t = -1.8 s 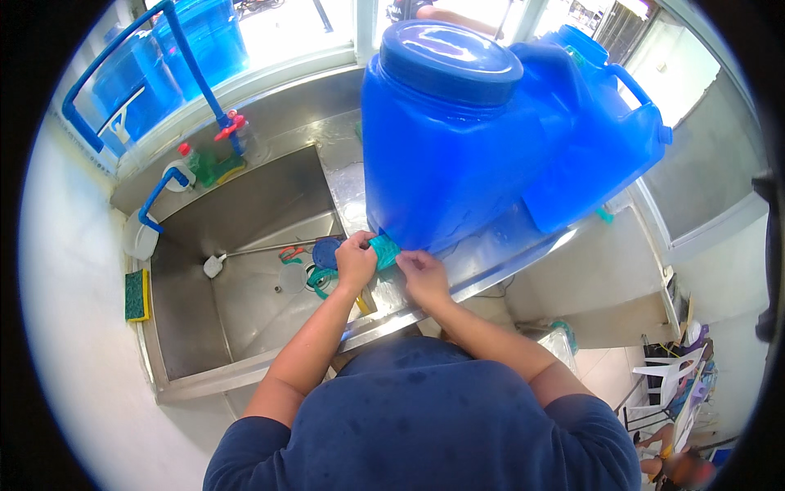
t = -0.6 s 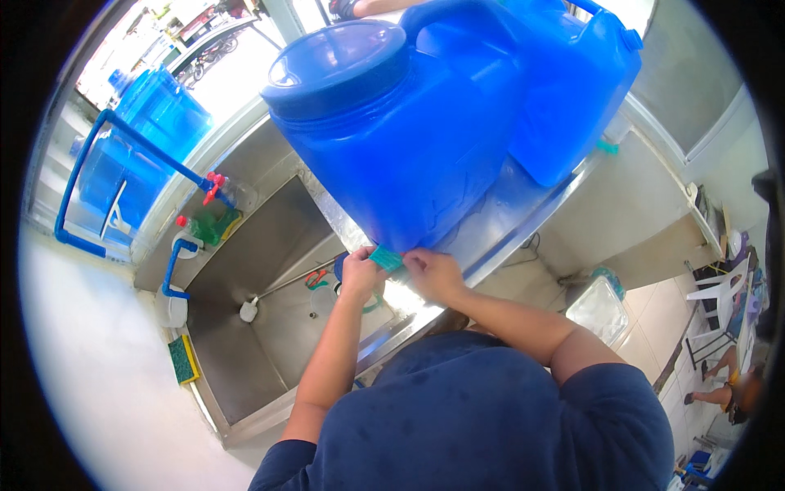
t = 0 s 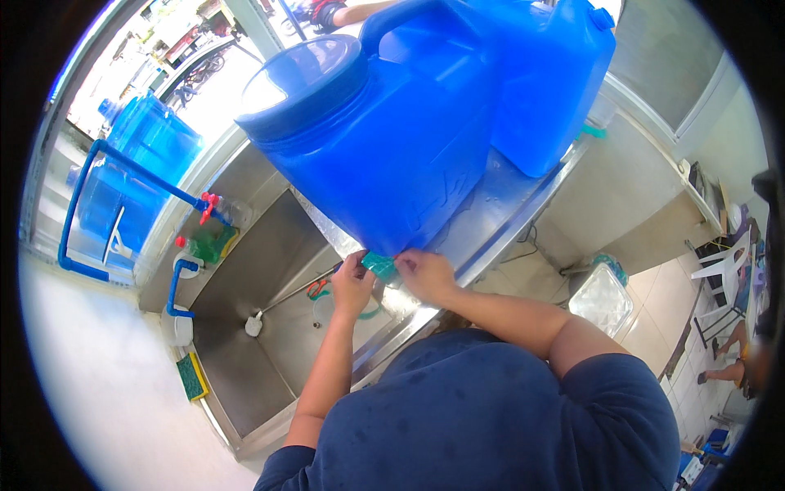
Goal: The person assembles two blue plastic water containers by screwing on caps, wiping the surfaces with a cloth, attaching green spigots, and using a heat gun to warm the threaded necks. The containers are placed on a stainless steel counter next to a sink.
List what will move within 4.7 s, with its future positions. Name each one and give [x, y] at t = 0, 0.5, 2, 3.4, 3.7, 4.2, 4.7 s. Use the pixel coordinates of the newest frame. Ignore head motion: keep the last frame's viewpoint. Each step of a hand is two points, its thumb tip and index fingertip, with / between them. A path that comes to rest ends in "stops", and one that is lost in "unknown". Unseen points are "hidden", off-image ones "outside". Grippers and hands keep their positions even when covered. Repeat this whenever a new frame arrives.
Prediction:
small green plastic seal sleeve: [379, 264] [381, 260] [380, 268] [370, 276] [371, 274] [387, 266] [397, 251]
left hand: [373, 267]/[366, 251] [384, 262]/[372, 250] [390, 268]/[380, 259] [380, 275]/[366, 262] [376, 276]/[369, 266] [397, 267]/[380, 251] [388, 261]/[387, 241]
right hand: [399, 263]/[400, 261] [400, 262]/[401, 262] [560, 226]/[558, 220] [595, 158]/[593, 155] [587, 188]/[585, 184] [460, 273]/[454, 261] [408, 264]/[416, 254]

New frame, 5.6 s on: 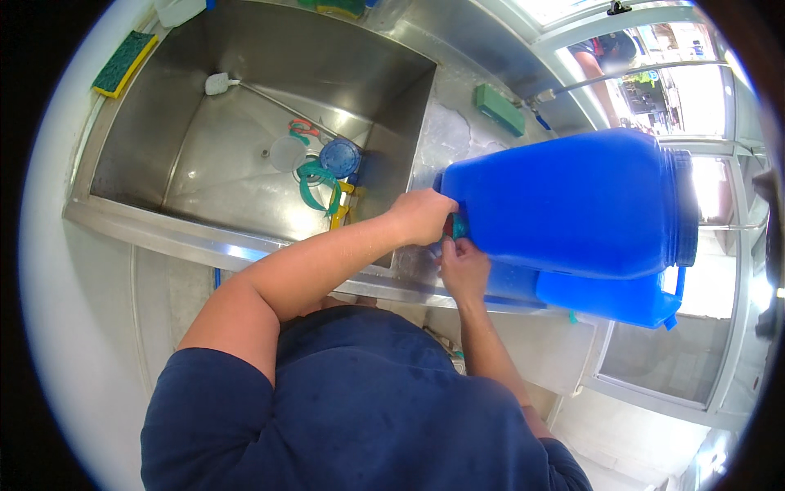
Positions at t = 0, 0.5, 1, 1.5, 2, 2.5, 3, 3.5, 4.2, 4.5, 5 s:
small green plastic seal sleeve: [459, 226] [451, 227] [453, 224] [449, 225] [450, 227] [447, 230] [445, 224] [437, 226] [448, 238] stops
left hand: [436, 228]/[448, 216] [428, 221]/[432, 212] [433, 222]/[434, 214] [432, 222]/[439, 213] [431, 225]/[447, 210] [435, 245]/[443, 213] [432, 238]/[440, 205] [419, 224]/[421, 195] [410, 236]/[418, 198] [367, 201]/[360, 171] [275, 216]/[247, 158]
right hand: [445, 240]/[442, 251] [440, 242]/[436, 254] [437, 240]/[441, 245] [433, 250]/[448, 234] [440, 268]/[460, 242] [436, 258]/[460, 231] [458, 303]/[474, 274] [528, 331]/[536, 320] [573, 332]/[579, 323] [573, 323]/[577, 316] [561, 291]/[560, 289]

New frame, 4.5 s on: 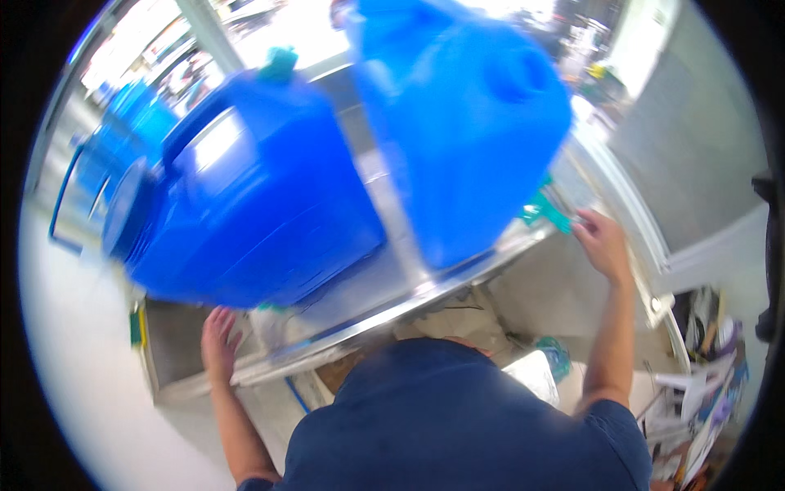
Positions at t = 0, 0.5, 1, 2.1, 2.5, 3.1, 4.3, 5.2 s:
large green plastic seal band: hidden [532, 186] [537, 206] [608, 162] [237, 335] [139, 136] [161, 208] [137, 208]
left hand: [216, 324]/[219, 308] [195, 356]/[171, 342] [175, 347]/[156, 325] [249, 368]/[233, 330] [320, 427]/[225, 269] [115, 171]/[116, 165] [142, 243]/[117, 171] [152, 269]/[101, 219]
right hand: [575, 227]/[579, 211] [546, 200]/[547, 198] [560, 218]/[561, 210] [606, 170]/[597, 146] [218, 327]/[158, 285] [145, 121]/[166, 95] [177, 194]/[156, 123] [173, 236]/[136, 136]

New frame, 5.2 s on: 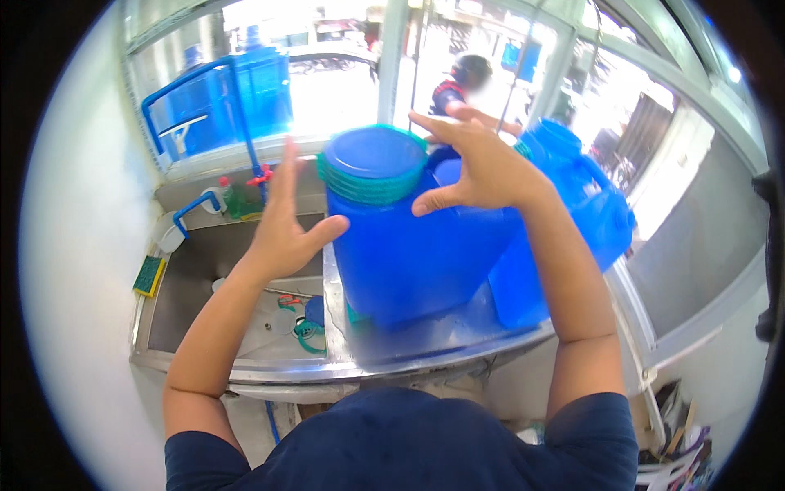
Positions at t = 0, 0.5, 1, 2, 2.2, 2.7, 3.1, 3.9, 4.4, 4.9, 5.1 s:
black heat gun: hidden hidden hidden [467, 388] [481, 400] [590, 381] [653, 267] [604, 101] [575, 87] [591, 96] [603, 106]
left hand: [345, 224]/[289, 139] [374, 367]/[386, 341] [378, 377]/[390, 356] [401, 385]/[409, 360] [450, 364]/[470, 338] [530, 172]/[509, 132] [510, 168]/[487, 148] [498, 163]/[481, 148] [499, 164]/[473, 138] [519, 87]/[502, 73] [232, 151]/[256, 131]
right hand: [417, 212]/[417, 116] [505, 390]/[502, 375] [446, 373]/[447, 376] [469, 410]/[477, 394] [475, 427]/[489, 410] [563, 413]/[572, 392] [644, 317]/[648, 286] [632, 106]/[626, 133] [595, 84]/[598, 112] [619, 97]/[614, 126] [631, 113]/[628, 133]

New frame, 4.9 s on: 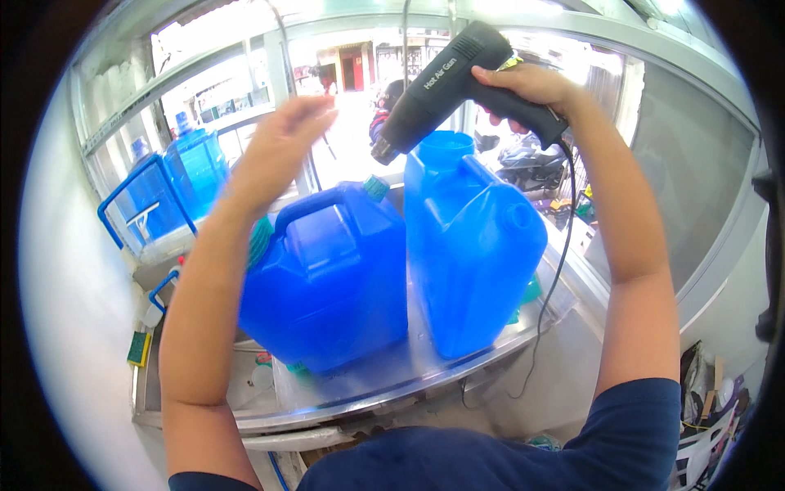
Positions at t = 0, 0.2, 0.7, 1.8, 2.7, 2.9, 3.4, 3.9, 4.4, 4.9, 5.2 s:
large green plastic seal band: [258, 242] [258, 242] [258, 242] [258, 242] [258, 242] [251, 244] [249, 248] stops
black heat gun: [444, 86] [459, 91] [540, 291] [297, 406] [412, 373] [426, 235] [295, 99] [191, 124] [258, 96] [243, 128] [127, 182]
left hand: [322, 125]/[322, 113] [134, 260]/[147, 241] [303, 352]/[310, 355] [309, 341]/[325, 347] [252, 267]/[199, 190] [250, 263]/[197, 205] [252, 263]/[203, 205] [251, 261]/[195, 211] [258, 260]/[204, 213] [263, 265]/[206, 232] [264, 266]/[209, 249]
right hand: [473, 72]/[492, 107] [488, 83]/[507, 108] [551, 391]/[563, 336] [322, 436]/[300, 398] [429, 423]/[439, 392] [468, 291]/[472, 291] [301, 70]/[361, 105] [179, 104]/[240, 91] [251, 73]/[318, 75] [218, 133]/[314, 117] [110, 217]/[156, 140]

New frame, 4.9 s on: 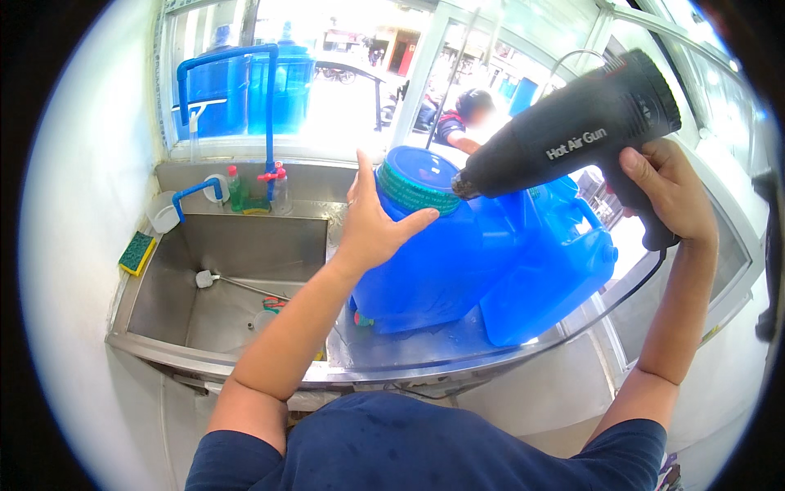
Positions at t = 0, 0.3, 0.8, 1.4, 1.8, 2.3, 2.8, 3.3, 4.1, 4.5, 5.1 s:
black heat gun: [574, 130] [478, 68] [347, 48] [434, 44] [555, 112] [637, 205] [549, 447] [431, 378] hidden hidden hidden
left hand: [430, 216]/[355, 153] [437, 217]/[349, 172] [423, 214]/[371, 180] [366, 162]/[373, 144] [343, 165]/[358, 143] [319, 267]/[336, 195] [397, 383]/[416, 369] [400, 395]/[430, 365] [394, 402]/[424, 367] [400, 397]/[417, 379] [269, 435]/[271, 426]
right hand: [618, 151]/[610, 162] [519, 101]/[551, 84] [354, 28]/[425, 11] [451, 28]/[482, 47] [589, 109]/[588, 137] [676, 252]/[660, 248] [529, 466]/[525, 465] [428, 379]/[432, 370] [416, 392]/[417, 386] [376, 430]/[378, 429] [313, 406]/[306, 406]

